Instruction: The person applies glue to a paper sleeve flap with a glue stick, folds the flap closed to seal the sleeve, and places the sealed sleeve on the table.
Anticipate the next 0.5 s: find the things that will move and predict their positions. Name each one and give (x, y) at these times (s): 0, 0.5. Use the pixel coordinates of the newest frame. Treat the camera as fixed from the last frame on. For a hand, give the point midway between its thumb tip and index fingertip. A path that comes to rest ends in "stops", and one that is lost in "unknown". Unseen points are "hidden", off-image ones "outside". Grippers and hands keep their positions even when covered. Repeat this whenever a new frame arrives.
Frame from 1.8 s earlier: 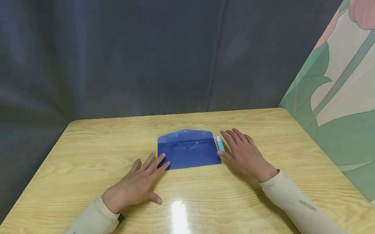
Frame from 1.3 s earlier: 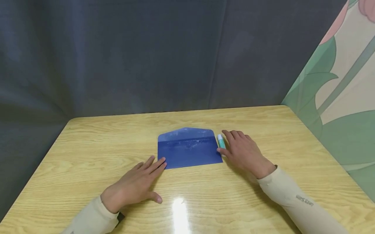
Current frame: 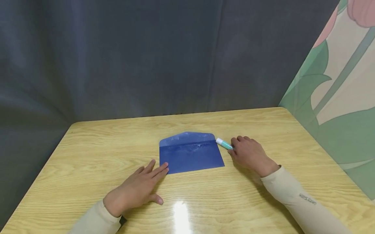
teal and white glue stick: (227, 146) (220, 150)
small white glue stick cap: (219, 141) (211, 148)
right hand: (238, 150) (230, 154)

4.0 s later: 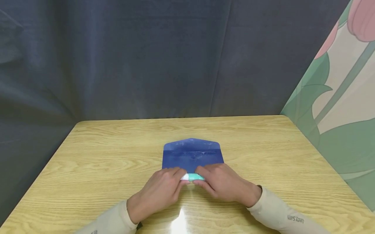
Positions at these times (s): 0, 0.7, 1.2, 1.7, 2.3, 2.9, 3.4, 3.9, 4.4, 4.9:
teal and white glue stick: (196, 177) (196, 177) (196, 176) (195, 178) (200, 170) (201, 172) stops
small white glue stick cap: (186, 177) (186, 177) (185, 176) (185, 178) (178, 170) (182, 169) (182, 169) (178, 168) (151, 165) (148, 162)
left hand: (191, 182) (190, 183) (191, 182) (189, 182) (183, 171) (190, 172) (189, 170) (185, 170) (152, 167) (147, 164)
right hand: (201, 181) (202, 181) (202, 181) (202, 183) (208, 174) (208, 176) (208, 177) stops

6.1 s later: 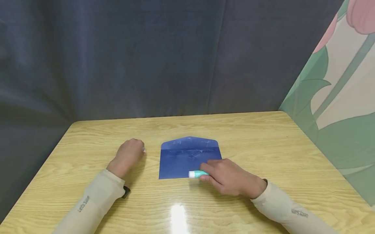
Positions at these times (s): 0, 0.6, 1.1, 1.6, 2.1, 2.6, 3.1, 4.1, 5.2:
teal and white glue stick: (200, 174) (200, 174) (200, 175) (201, 174) (199, 174) (192, 181) (191, 181) (185, 171) (187, 175)
left hand: (146, 154) (146, 151) (155, 154) (171, 172) (186, 180) (193, 183) (193, 185) (184, 175) (186, 179)
right hand: (208, 178) (207, 178) (207, 179) (208, 179) (206, 179) (198, 186) (198, 186) (204, 175) (200, 179)

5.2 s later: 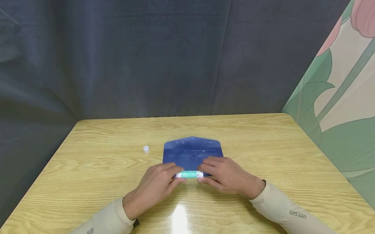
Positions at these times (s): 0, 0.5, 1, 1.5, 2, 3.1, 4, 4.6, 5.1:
right hand: (203, 179) (205, 179) (210, 177) (211, 176) (207, 174) (203, 173) (209, 173) (212, 174) (208, 181)

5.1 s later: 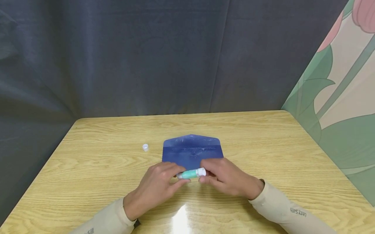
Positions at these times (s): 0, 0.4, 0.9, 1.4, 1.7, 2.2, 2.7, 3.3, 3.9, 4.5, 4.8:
teal and white glue stick: (191, 174) (198, 187) (200, 186) (210, 170) (215, 161) (205, 161) (175, 148) (171, 144) (168, 148) (181, 147) (192, 145)
left hand: (192, 179) (199, 190) (199, 188) (181, 175) (180, 178) (183, 182) (183, 183) unknown
right hand: (207, 179) (202, 193) (203, 190) (212, 174) (218, 165) (208, 165) (179, 154) (174, 149) (173, 155) (187, 154) (198, 154)

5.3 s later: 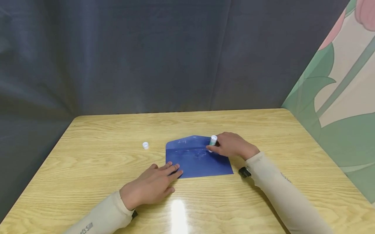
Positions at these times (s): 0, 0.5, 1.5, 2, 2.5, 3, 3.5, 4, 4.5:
teal and white glue stick: (212, 142) (222, 141) (178, 146) (168, 150) (180, 147) (216, 144) (223, 144) (216, 140) (176, 146)
right hand: (219, 150) (229, 148) (182, 154) (172, 157) (185, 155) (222, 152) (229, 151) (222, 148) (181, 153)

